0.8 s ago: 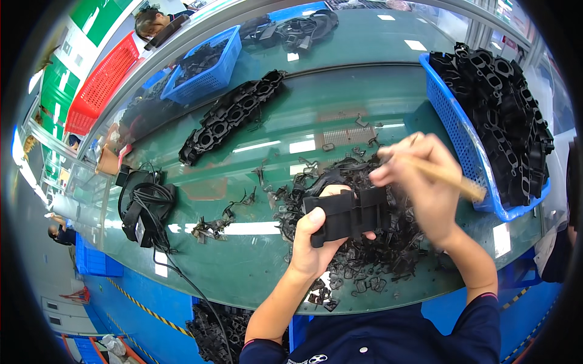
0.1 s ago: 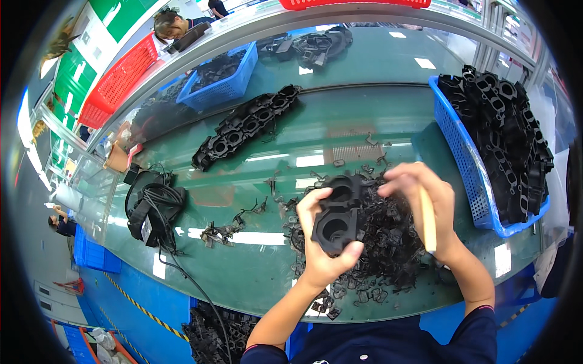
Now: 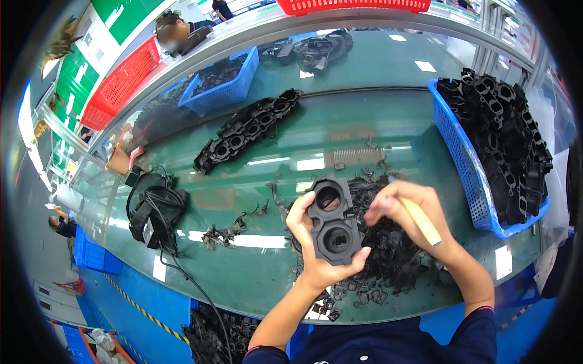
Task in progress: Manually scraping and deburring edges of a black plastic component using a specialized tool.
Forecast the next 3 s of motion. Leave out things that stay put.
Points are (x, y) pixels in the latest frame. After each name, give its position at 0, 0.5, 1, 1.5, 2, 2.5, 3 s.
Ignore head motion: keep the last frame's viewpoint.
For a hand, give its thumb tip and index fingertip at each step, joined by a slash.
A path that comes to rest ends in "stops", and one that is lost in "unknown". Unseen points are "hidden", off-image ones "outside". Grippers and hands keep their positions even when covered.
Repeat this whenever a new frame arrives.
black plastic part with two round holes: (333, 221) (353, 227) (325, 217) (337, 222) (334, 226) (339, 224) (339, 223)
wooden-handled scraping tool: (419, 218) (415, 231) (424, 194) (414, 223) (411, 227) (400, 258) (409, 235)
left hand: (370, 248)/(307, 193) (377, 291)/(329, 183) (340, 217)/(317, 180) (344, 227)/(322, 187) (336, 232)/(321, 190) (343, 224)/(328, 190) (341, 223)/(332, 190)
right hand: (379, 203)/(373, 205) (373, 223)/(375, 223) (419, 166)/(380, 193) (376, 227)/(380, 218) (371, 239)/(371, 230) (365, 239)/(371, 235) (375, 223)/(376, 216)

